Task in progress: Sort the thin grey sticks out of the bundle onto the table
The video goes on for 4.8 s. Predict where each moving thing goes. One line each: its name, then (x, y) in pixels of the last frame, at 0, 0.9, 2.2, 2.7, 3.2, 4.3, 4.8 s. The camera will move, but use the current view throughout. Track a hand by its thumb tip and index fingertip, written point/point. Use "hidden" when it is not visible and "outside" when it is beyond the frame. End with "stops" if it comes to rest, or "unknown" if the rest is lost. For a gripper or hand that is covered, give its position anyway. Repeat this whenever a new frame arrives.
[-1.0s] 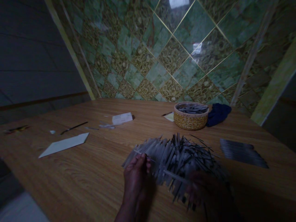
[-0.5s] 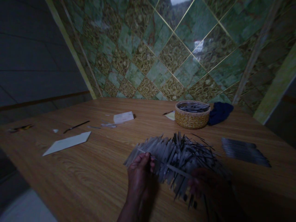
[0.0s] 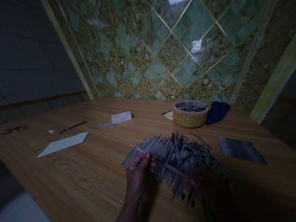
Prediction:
translucent grey stick (pen barrel): (178, 172) (182, 182) (175, 173) (186, 183) (190, 185) (192, 189) (192, 192)
left hand: (151, 153)/(151, 157) (182, 180)/(183, 174) (177, 170)/(178, 168) (190, 188)/(190, 199) (192, 192)/(192, 205) (192, 195)/(188, 209) (192, 199)/(190, 210)
right hand: (190, 180)/(189, 181) (183, 188)/(180, 185) unknown

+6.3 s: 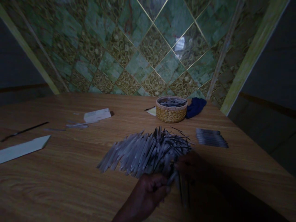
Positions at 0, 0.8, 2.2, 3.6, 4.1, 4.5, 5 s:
translucent grey stick (pen barrel): (169, 183) (168, 180) (159, 189) (150, 166) stops
left hand: (171, 188)/(166, 198) (168, 186)/(164, 195) (167, 177)/(165, 187) (154, 163)/(151, 163) (155, 163)/(153, 165) stops
right hand: (175, 165)/(187, 175) (176, 167)/(178, 171) (167, 176)/(164, 173) unknown

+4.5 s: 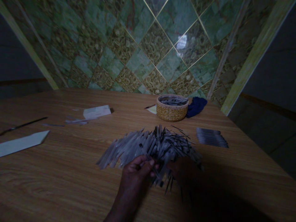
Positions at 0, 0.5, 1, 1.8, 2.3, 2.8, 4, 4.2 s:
translucent grey stick (pen barrel): (151, 165) (152, 165) (153, 165) (148, 164) (141, 160) (146, 161) (145, 166) (146, 166)
left hand: (156, 162)/(153, 164) (156, 161)/(153, 165) (156, 162)/(153, 166) (153, 160)/(151, 163) (148, 158)/(146, 158) (152, 160)/(150, 159) (155, 166)/(151, 168) (156, 167)/(152, 168)

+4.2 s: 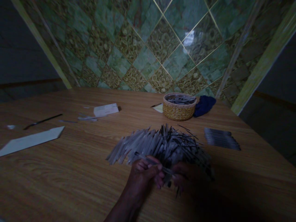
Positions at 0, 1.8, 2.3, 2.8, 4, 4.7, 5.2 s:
translucent grey stick (pen barrel): (154, 164) hidden (207, 134) (207, 135) stops
right hand: (175, 178)/(174, 182) (187, 151)/(183, 149) (211, 132)/(212, 131) (211, 134)/(212, 133) (185, 172)/(183, 172) (188, 161)/(188, 162) (190, 160)/(188, 161)

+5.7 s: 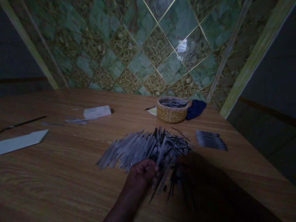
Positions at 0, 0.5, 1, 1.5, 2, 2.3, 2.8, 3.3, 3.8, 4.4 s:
translucent grey stick (pen barrel): (160, 157) (151, 152) (152, 155) (151, 156) (146, 154) (146, 154) (150, 160) (159, 167) (158, 166) (172, 177)
thin dark stick (pen refill): hidden hidden hidden hidden hidden (171, 181) (174, 185) (178, 187) (178, 188) hidden
left hand: (159, 167)/(157, 171) (154, 161)/(151, 161) (155, 161)/(153, 159) (156, 163)/(153, 164) (154, 161)/(151, 161) (155, 163)/(154, 164) (159, 168)/(156, 168) (163, 170)/(161, 171) (158, 168)/(155, 169) (164, 174)/(164, 184)
right hand: (180, 168)/(178, 169) (183, 171)/(178, 172) (174, 187)/(171, 179) (170, 190)/(166, 181) unknown

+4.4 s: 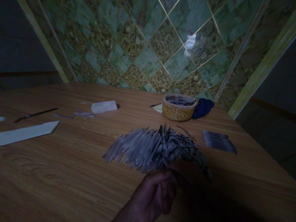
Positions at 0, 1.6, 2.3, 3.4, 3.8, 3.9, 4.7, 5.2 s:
translucent grey stick (pen barrel): (178, 176) (164, 162) (165, 166) (173, 174) (174, 175) (173, 175) (174, 179) (176, 181)
left hand: (170, 172)/(170, 182) (166, 167)/(165, 162) (168, 169)/(169, 166) (174, 179)/(175, 183) (175, 180)/(176, 185) (176, 180)/(177, 185) (175, 184)/(174, 193) (177, 188)/(172, 196)
right hand: (173, 174)/(167, 178) (179, 180)/(177, 172) (174, 172)/(175, 171) (178, 160)/(177, 160) (177, 163)/(176, 163) (177, 164)/(175, 164) (179, 171)/(178, 172) (180, 172)/(188, 178)

